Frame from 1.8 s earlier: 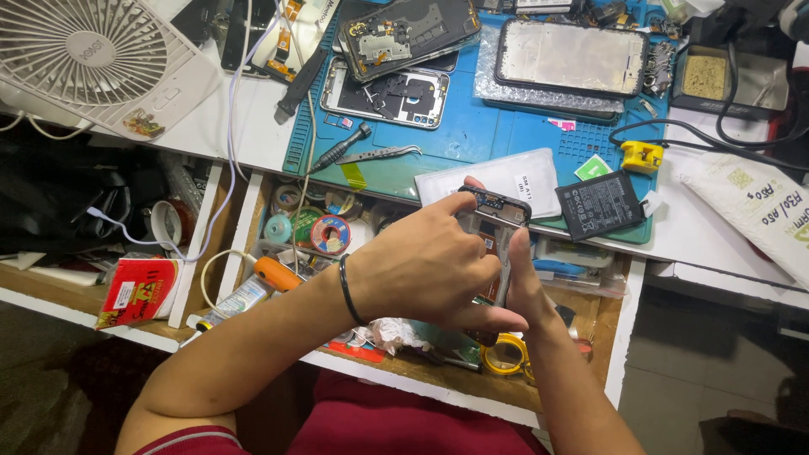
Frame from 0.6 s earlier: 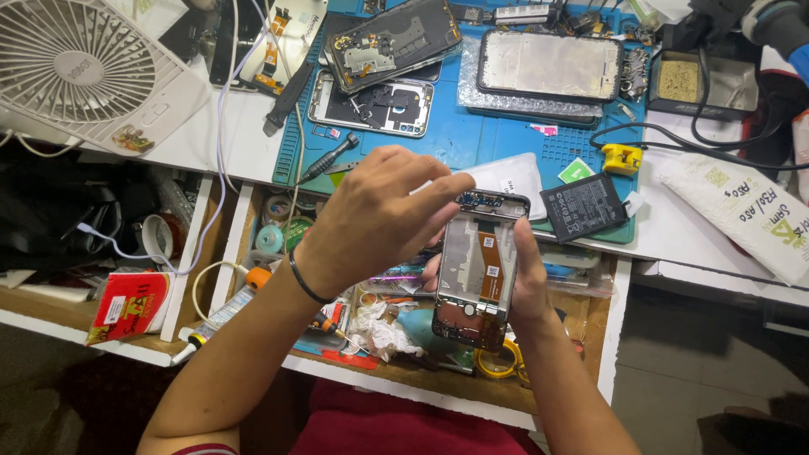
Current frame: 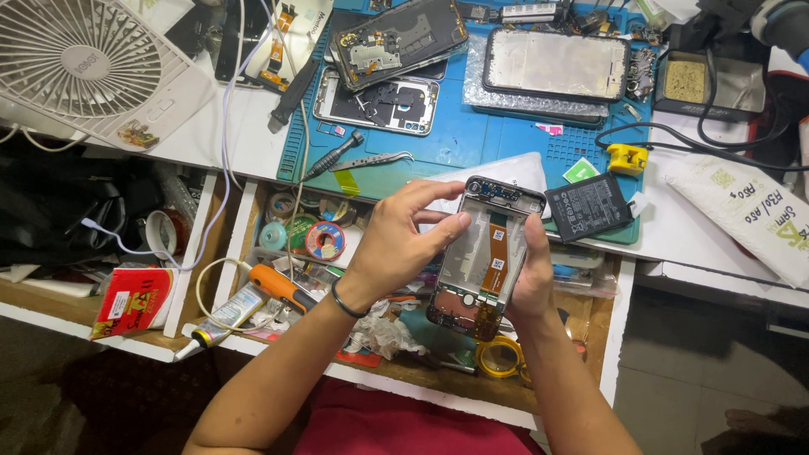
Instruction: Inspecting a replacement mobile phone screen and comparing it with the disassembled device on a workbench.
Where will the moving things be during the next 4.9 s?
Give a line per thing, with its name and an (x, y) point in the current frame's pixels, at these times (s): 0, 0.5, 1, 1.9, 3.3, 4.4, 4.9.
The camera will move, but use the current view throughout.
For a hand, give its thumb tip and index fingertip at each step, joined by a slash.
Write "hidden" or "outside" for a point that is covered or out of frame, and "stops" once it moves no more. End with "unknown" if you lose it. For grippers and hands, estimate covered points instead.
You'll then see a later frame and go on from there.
left hand: (468, 225)/(468, 187) (473, 228)/(477, 196) (483, 211)/(493, 204) (470, 201)/(469, 210) (470, 203)/(480, 187) (471, 207)/(482, 199) (474, 197)/(478, 192)
right hand: (535, 219)/(474, 198) (517, 201)/(495, 211) (513, 211)/(484, 222) (497, 205)/(482, 240) (492, 201)/(473, 227) (481, 211)/(476, 219) (484, 212)/(481, 213)

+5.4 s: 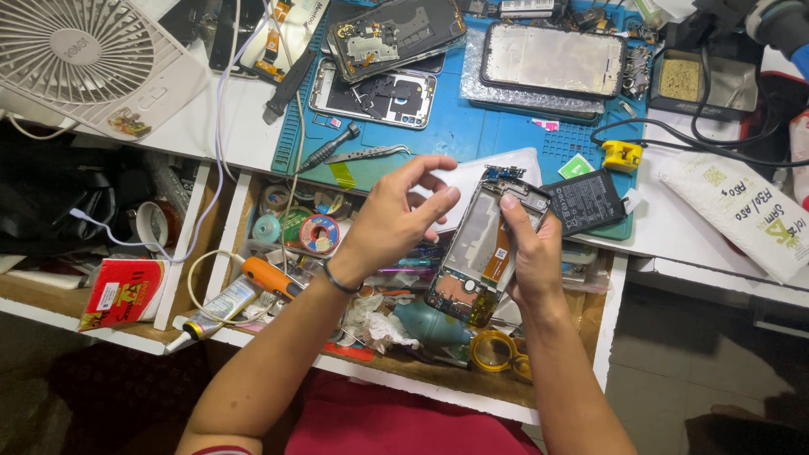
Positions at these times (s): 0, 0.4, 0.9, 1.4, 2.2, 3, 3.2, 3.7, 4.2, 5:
open phone chassis with circuit board: (488, 252) (506, 224) (495, 206) (461, 262) (476, 200) (485, 199) (484, 200) (483, 201) (496, 195) (506, 204)
left hand: (457, 194)/(457, 167) (488, 305)/(441, 193) (461, 256)/(475, 152) (405, 267)/(518, 221) (471, 256)/(423, 157) (478, 248)/(446, 138) (477, 249)/(444, 140) (476, 250)/(443, 139) (500, 257)/(450, 132) (477, 170)/(468, 166)
right hand: (507, 193)/(498, 191) (551, 192)/(543, 182) (578, 201)/(516, 173) (495, 216)/(436, 221) (491, 224)/(464, 178) (490, 224)/(485, 173) (487, 224)/(484, 173) (485, 224)/(482, 170) (518, 223)/(490, 172) (549, 221)/(487, 179)

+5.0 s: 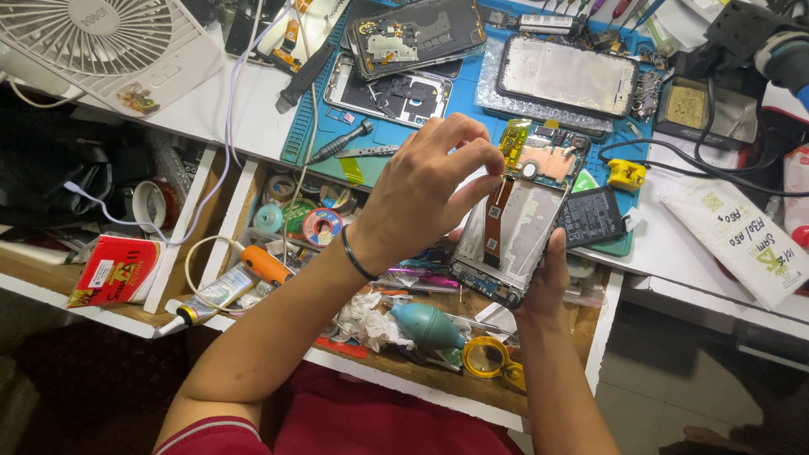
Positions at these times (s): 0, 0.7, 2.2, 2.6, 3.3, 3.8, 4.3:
open phone chassis with circuit board: (520, 212) (542, 203) (548, 186) (551, 191) (568, 198) stops
left hand: (499, 176)/(491, 172) (508, 250)/(452, 108) (528, 261)/(474, 118) (534, 251)/(473, 109) (504, 272)/(513, 239) (507, 261)/(511, 264) (498, 247)/(506, 246)
right hand: (562, 233)/(501, 186) (576, 229)/(517, 175) (561, 229)/(546, 172) (574, 224)/(529, 170) (604, 225)/(553, 168) stops

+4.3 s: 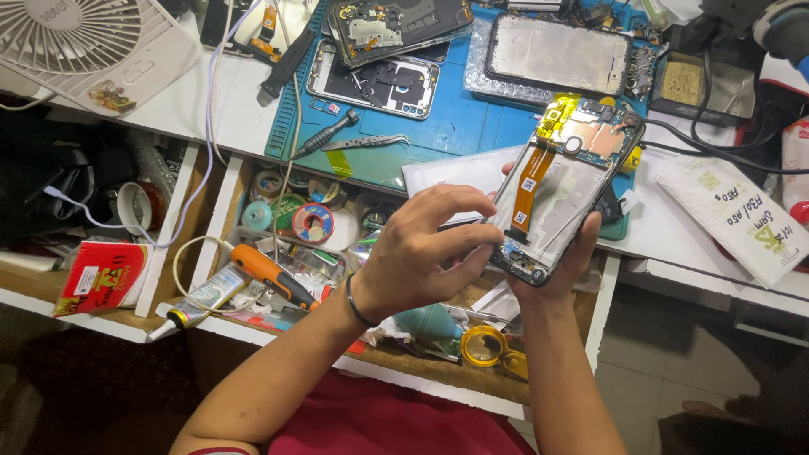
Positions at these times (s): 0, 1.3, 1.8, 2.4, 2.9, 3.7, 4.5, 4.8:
open phone chassis with circuit board: (560, 187) (546, 177) (539, 170) (519, 157) (512, 160) (503, 198) (510, 161) (516, 157)
replacement screen with orange flex cable: hidden hidden (572, 208) (592, 186) (615, 189) (630, 189) (554, 193) (554, 192)
left hand: (490, 240)/(498, 239) (525, 254)/(462, 113) (520, 254)/(436, 104) (503, 246)/(405, 96) (495, 248)/(398, 100) (478, 280)/(411, 133) (492, 248)/(407, 101) (494, 240)/(408, 96)
right hand: (598, 217)/(549, 153) (558, 222)/(551, 161) (573, 220)/(550, 169) (609, 219)/(582, 164) (632, 220)/(583, 162) (641, 223)/(618, 166) (488, 253)/(503, 189) (492, 240)/(512, 178)

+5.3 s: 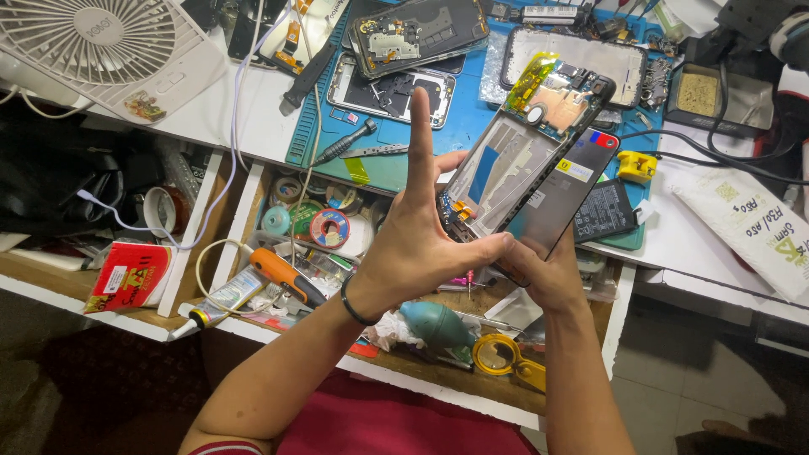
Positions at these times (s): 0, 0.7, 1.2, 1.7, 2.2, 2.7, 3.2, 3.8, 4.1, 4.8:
open phone chassis with circuit board: (525, 152) (519, 147) (503, 124) (481, 171) (509, 178) stops
replacement screen with orange flex cable: (562, 200) (561, 202) (577, 195) (581, 206) (547, 210) (532, 202) (520, 191) (461, 148) (465, 135) (451, 159)
left hand: (505, 237)/(415, 95) (505, 231)/(411, 94) (481, 211)/(383, 87) (462, 236)/(429, 139) (471, 243)/(480, 135) (491, 218)/(497, 204) (513, 258)/(477, 131) (453, 215)/(416, 77) (449, 195)/(426, 50) (434, 215)/(399, 75)
right hand: (509, 241)/(531, 196) (512, 241)/(526, 197) (545, 230)/(543, 173) (572, 252)/(553, 176) (549, 259)/(503, 193) (530, 232)/(508, 178) (533, 212)/(505, 180) (507, 231)/(469, 193) (503, 233)/(463, 202) (746, 254)/(759, 222)

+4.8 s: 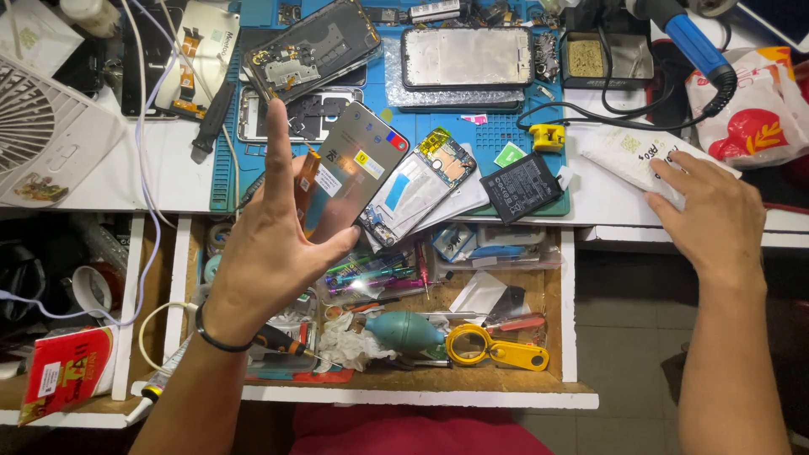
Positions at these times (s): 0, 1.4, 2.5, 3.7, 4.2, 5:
replacement screen with orange flex cable: (350, 174) (399, 228) (434, 231) (451, 216) (438, 217) (296, 27)
white padded sleeve with handwriting: (651, 162) (412, 265) (442, 229) (459, 208) (447, 211) (306, 29)
dark phone housing with metal shield: (312, 53) (312, 53) (305, 42) (279, 40) (279, 40) hidden
left hand: (355, 231)/(267, 107) (420, 284)/(342, 176) (275, 85)/outside (461, 304)/(414, 172) (437, 295)/(408, 184) (277, 77)/outside
right hand: (658, 193)/(662, 162) (439, 243)/(420, 186) (464, 223)/(456, 194) (467, 225)/(443, 197) (454, 241)/(438, 198) (420, 253)/(414, 183)

